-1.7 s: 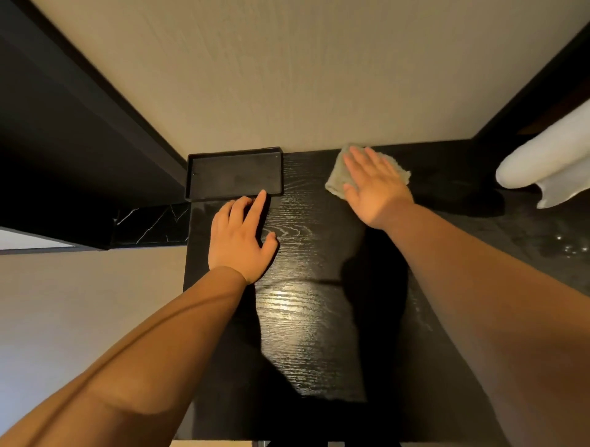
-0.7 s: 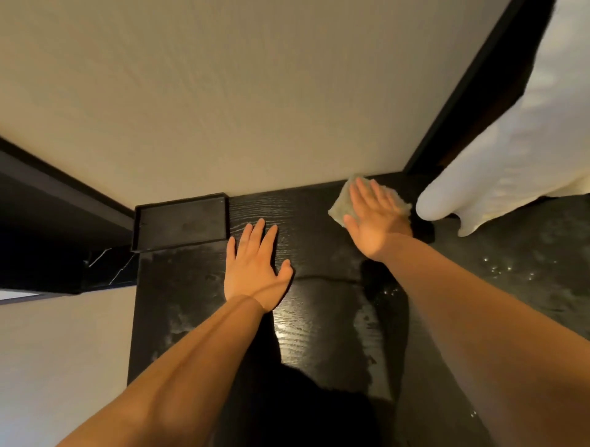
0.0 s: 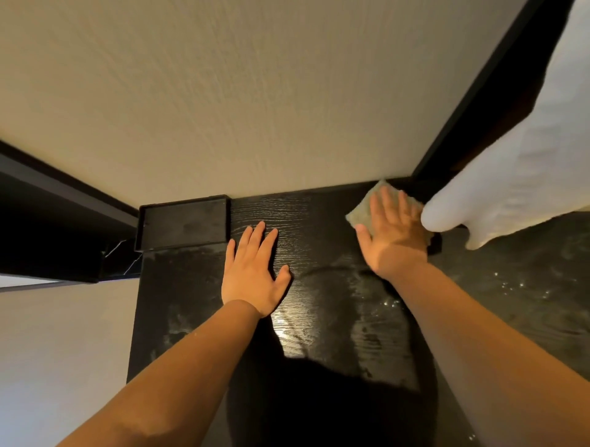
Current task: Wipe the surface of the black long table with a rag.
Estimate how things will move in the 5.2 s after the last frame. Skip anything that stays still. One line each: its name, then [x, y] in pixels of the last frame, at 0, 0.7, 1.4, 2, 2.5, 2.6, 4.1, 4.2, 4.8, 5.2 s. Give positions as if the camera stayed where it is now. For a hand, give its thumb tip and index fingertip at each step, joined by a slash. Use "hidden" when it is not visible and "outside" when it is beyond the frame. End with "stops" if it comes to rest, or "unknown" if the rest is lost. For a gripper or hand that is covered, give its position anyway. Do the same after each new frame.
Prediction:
gray-green cleaning rag: [386, 214] [386, 237] [422, 251] [416, 280] [426, 289] [398, 291] [441, 331] [404, 344] [374, 382] [431, 374]
left hand: [287, 263]/[273, 228] [285, 263]/[274, 228] [285, 264]/[273, 228] [285, 263]/[272, 230] [286, 263]/[272, 229] [285, 264]/[272, 229] [315, 342]/[312, 296] stops
right hand: [363, 221]/[379, 191] [370, 251]/[369, 222] [403, 259]/[407, 225] [389, 290]/[395, 253] [400, 301]/[405, 265] [370, 305]/[381, 270] [403, 336]/[424, 295] [368, 354]/[387, 307] [343, 398]/[347, 347] [393, 376]/[415, 338]

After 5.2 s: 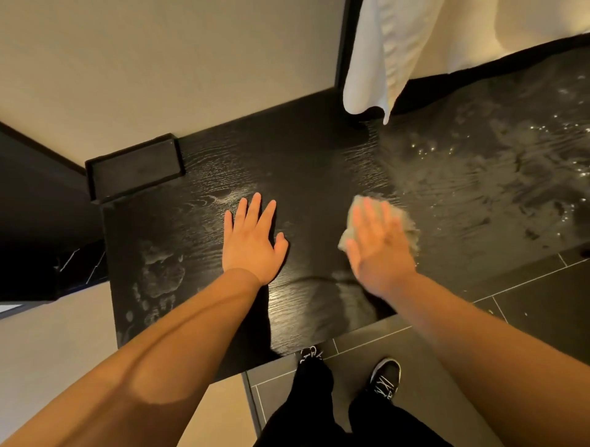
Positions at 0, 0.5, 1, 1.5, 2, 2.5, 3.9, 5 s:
gray-green cleaning rag: [378, 229] [395, 245] [405, 252] [419, 264] [434, 260] [453, 251] [423, 245] [440, 255]
left hand: [279, 232]/[270, 201] [281, 254]/[268, 226] [298, 289]/[279, 257] [298, 288]/[276, 258] [317, 281]/[284, 257] [358, 267]/[329, 237] stops
right hand: [350, 242]/[361, 207] [366, 258]/[370, 222] [377, 269]/[375, 231] [397, 281]/[387, 246] [413, 278]/[402, 243] [431, 268]/[421, 234] [401, 266]/[392, 231] [417, 275]/[406, 241]

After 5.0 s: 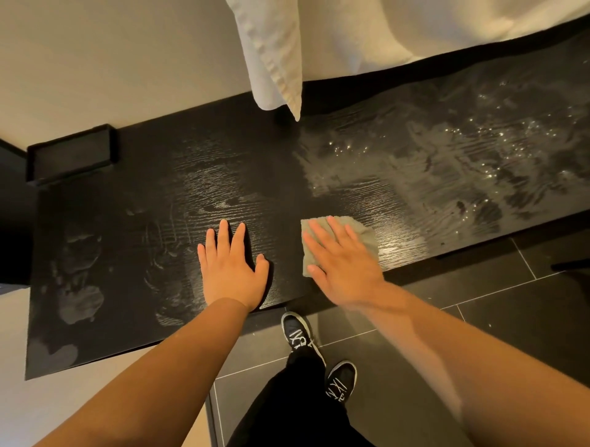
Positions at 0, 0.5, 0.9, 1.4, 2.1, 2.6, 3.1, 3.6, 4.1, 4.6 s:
gray-green cleaning rag: [337, 246] [338, 230] [362, 198] [387, 171] [322, 205] [327, 200] [338, 181] [342, 160] [333, 152] [328, 143]
left hand: [259, 252]/[239, 225] [258, 253]/[239, 225] [266, 227]/[250, 202] [278, 207]/[264, 181] [279, 207]/[264, 181] [278, 207]/[264, 181] [278, 204]/[265, 179] [275, 171]/[259, 151] stops
right hand: [312, 264]/[309, 232] [315, 246]/[312, 214] [335, 211]/[340, 183] [361, 178]/[370, 153] [302, 224]/[291, 199] [306, 220]/[295, 192] [314, 198]/[307, 170] [317, 172]/[312, 147] [307, 167]/[301, 144] [304, 159]/[297, 136]

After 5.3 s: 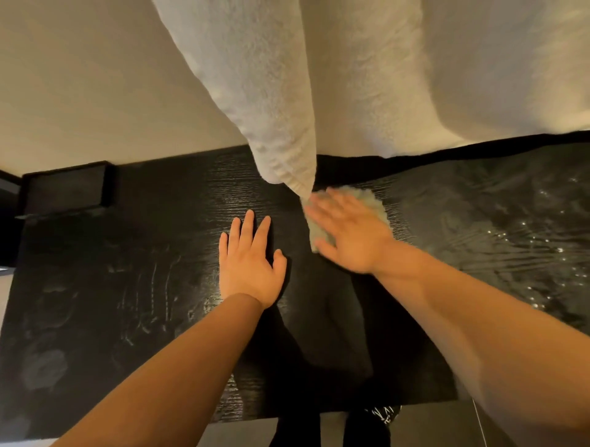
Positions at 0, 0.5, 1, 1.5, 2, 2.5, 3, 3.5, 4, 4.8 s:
gray-green cleaning rag: [346, 218] [364, 226] [379, 248] [397, 246] [414, 258] [444, 268] [487, 285] [507, 321] [517, 356] [442, 377]
left hand: [277, 248]/[264, 217] [277, 248]/[264, 217] [277, 248]/[263, 217] [278, 248]/[264, 217] [275, 247]/[263, 218] [350, 300]/[338, 259] [357, 309]/[345, 267] [356, 306]/[347, 266] [358, 309]/[347, 267] [353, 303]/[346, 265]
right hand: [317, 242]/[310, 208] [333, 246]/[331, 209] [342, 265]/[347, 226] [362, 260]/[371, 221] [379, 270]/[389, 231] [404, 276]/[419, 239] [444, 295]/[453, 255] [469, 323]/[471, 284] [475, 357]/[480, 318] [408, 388]/[411, 339]

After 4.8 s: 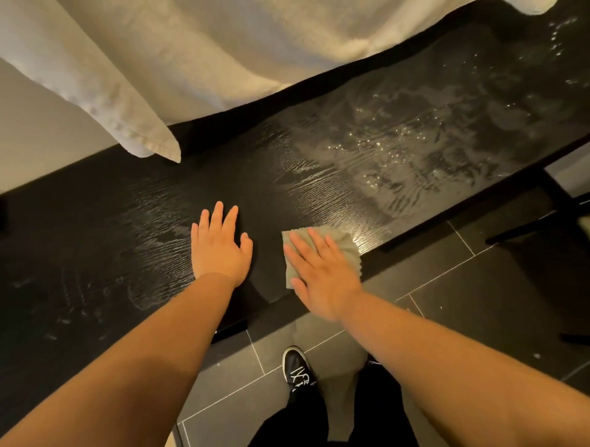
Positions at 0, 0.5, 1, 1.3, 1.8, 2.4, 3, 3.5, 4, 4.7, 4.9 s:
gray-green cleaning rag: [320, 257] [369, 229] [393, 201] [419, 180] [387, 199] [392, 183] [397, 163] [379, 170] [356, 178] [364, 132] [340, 154]
left hand: [243, 231]/[231, 206] [294, 240]/[276, 216] [314, 219]/[293, 196] [312, 219]/[293, 196] [312, 218]/[292, 194] [312, 218]/[292, 196] [313, 218]/[292, 196] [314, 217]/[292, 195] [312, 214]/[290, 194] [293, 182]/[271, 161] [293, 181]/[271, 160]
right hand: [296, 274]/[293, 241] [343, 247]/[340, 215] [368, 217]/[362, 188] [398, 200]/[388, 173] [373, 221]/[356, 194] [376, 197]/[361, 175] [377, 179]/[367, 156] [363, 184]/[349, 165] [345, 193]/[327, 175] [345, 146]/[342, 125] [320, 167]/[314, 143]

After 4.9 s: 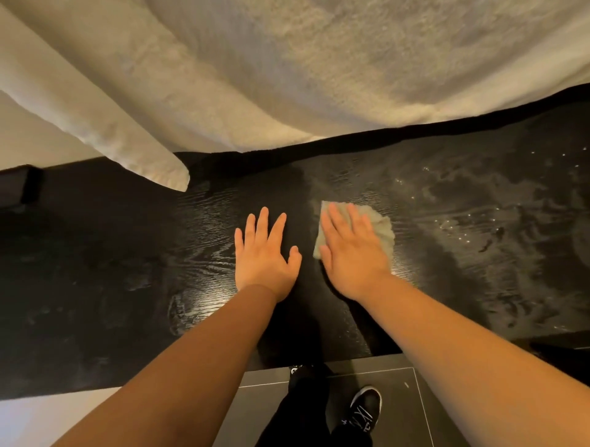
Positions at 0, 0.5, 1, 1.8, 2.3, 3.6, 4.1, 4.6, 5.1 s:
gray-green cleaning rag: [354, 232] [349, 220] [349, 208] [359, 192] [364, 170] [325, 179] [341, 189] [365, 197] [393, 207]
left hand: [293, 244]/[279, 212] [294, 245]/[279, 212] [293, 246]/[279, 214] [285, 220]/[272, 192] [281, 209]/[264, 179] stops
right hand: [326, 241]/[331, 208] [321, 231]/[320, 201] [321, 222]/[321, 192] [332, 205]/[334, 177] [337, 181]/[343, 153] [300, 193]/[300, 167] [314, 205]/[315, 174] [337, 211]/[342, 179] [360, 218]/[371, 188]

